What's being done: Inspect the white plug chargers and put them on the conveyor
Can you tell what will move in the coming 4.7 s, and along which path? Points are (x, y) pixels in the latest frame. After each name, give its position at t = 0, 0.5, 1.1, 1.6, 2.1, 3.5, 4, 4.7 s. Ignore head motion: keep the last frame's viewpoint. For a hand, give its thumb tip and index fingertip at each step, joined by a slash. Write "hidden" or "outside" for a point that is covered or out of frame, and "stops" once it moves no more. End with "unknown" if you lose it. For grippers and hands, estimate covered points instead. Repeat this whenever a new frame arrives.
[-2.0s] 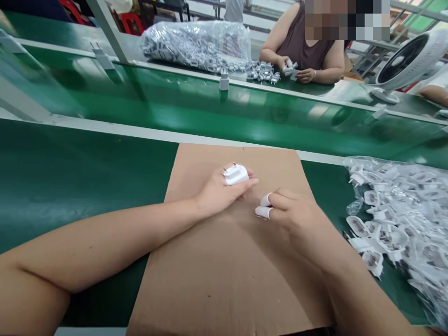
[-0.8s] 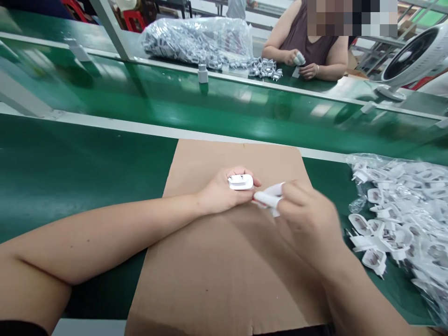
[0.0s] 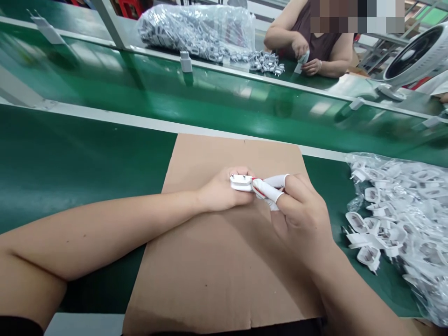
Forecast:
white plug charger: (242, 183) (245, 185) (246, 189) (247, 200) (247, 204) (249, 183) (251, 194) (251, 190)
flat metal blade with red tip: (259, 189) (261, 187) (288, 181) (281, 174) (263, 197) (260, 188) (284, 174) (277, 189)
left hand: (258, 200)/(255, 189) (259, 203)/(254, 192) (258, 196)/(260, 186) (260, 213)/(266, 193) (257, 208)/(254, 201) (258, 207)/(253, 199) (262, 222)/(261, 208) (260, 221)/(258, 211)
right hand: (275, 193)/(254, 190) (274, 188)/(256, 186) (298, 183)/(281, 175) (291, 178)/(277, 167) (271, 200)/(262, 193) (274, 186)/(256, 183) (292, 174)/(280, 168) (280, 190)/(274, 185)

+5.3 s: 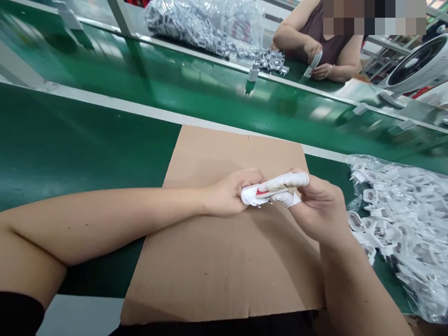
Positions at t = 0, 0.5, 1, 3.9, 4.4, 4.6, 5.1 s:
white plug charger: (253, 195) (226, 147) (212, 101) (127, 85) stops
flat metal blade with red tip: (269, 193) (268, 173) (272, 169) hidden hidden hidden hidden
left hand: (263, 202)/(262, 200) (258, 156)/(245, 152) (239, 96)/(235, 92) (242, 217)/(249, 196) (245, 220)/(243, 208) (240, 214)/(240, 208) (238, 226)/(241, 222)
right hand: (276, 192)/(267, 189) (272, 172)/(269, 163) (272, 173)/(270, 162) unknown

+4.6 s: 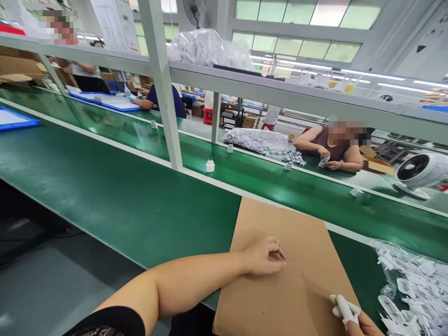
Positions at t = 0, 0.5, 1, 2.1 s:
clear bag of white plug parts: (417, 289) (417, 289) (417, 289) outside
left hand: (285, 269)/(285, 265) (286, 278)/(287, 276) (286, 275)/(285, 276) (288, 273)/(285, 271)

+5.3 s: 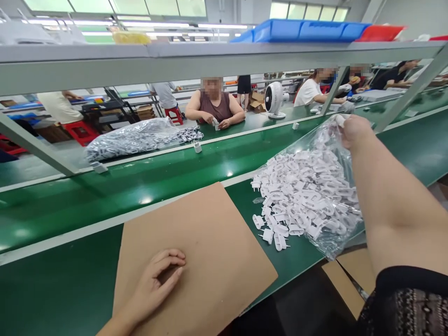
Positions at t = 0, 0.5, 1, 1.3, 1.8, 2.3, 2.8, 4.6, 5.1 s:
left hand: (180, 268)/(182, 268) (180, 267)/(183, 267) (181, 266)/(183, 268) (182, 269)/(184, 271) (181, 274)/(184, 275) (153, 246)/(172, 250) (187, 268)/(190, 260) (188, 263)/(192, 259) (192, 266)/(194, 253)

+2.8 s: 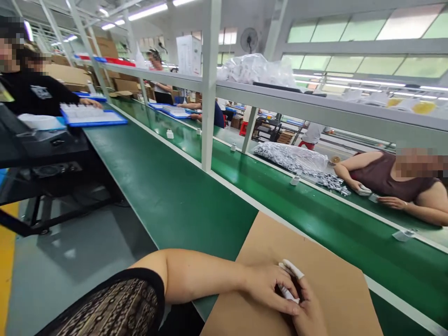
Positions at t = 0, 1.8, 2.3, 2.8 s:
left hand: (301, 319)/(297, 309) (294, 310)/(294, 307) (289, 313)/(294, 301) (291, 320)/(295, 304)

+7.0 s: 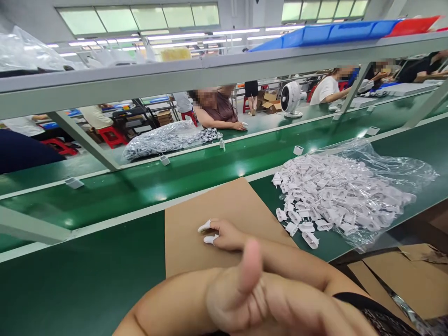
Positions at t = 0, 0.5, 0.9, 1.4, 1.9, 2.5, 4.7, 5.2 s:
right hand: (202, 244)/(196, 235) (204, 243)/(198, 236) (212, 230)/(209, 228) (201, 262)/(188, 250) unknown

